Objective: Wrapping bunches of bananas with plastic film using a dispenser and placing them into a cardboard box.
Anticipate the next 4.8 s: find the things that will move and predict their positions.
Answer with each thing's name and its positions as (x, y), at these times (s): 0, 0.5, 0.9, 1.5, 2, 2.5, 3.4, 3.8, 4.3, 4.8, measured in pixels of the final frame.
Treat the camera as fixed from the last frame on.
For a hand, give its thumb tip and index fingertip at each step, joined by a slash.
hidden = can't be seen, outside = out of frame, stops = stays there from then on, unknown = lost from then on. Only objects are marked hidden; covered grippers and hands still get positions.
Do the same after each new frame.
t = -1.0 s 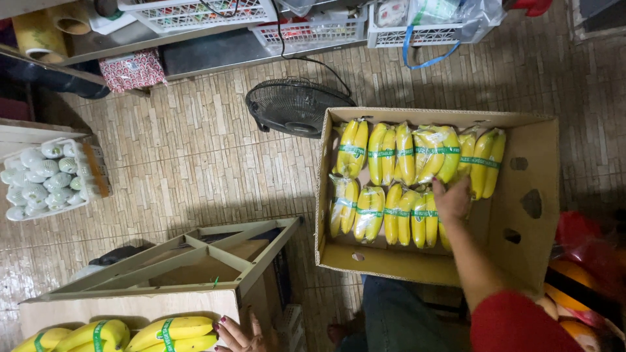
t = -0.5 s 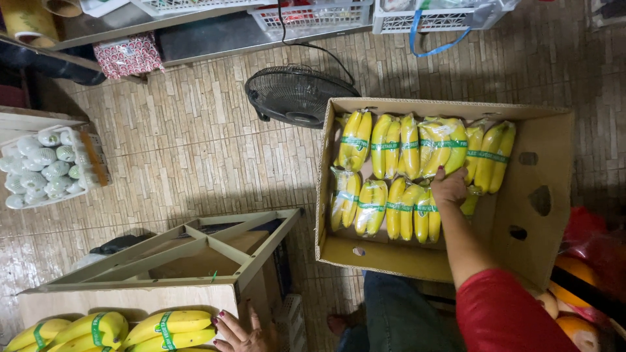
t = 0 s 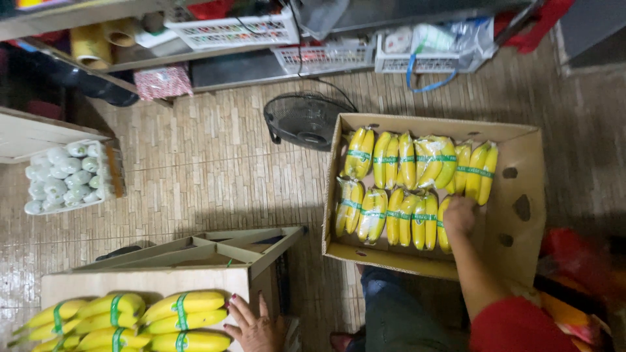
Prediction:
wrapped banana bunch with green tape: (444, 162) (444, 162) (444, 162) (444, 162) (433, 161) (447, 169) (355, 212) (354, 209) (348, 212) (348, 219)
right hand: (456, 195)/(460, 202) (453, 259)/(452, 265) (453, 250)/(449, 254) (447, 182)/(444, 189) (436, 163)/(441, 172) (444, 172)/(458, 176) (352, 222)/(366, 220) (352, 220)/(364, 218) (340, 225)/(351, 214) (381, 203)/(379, 203)

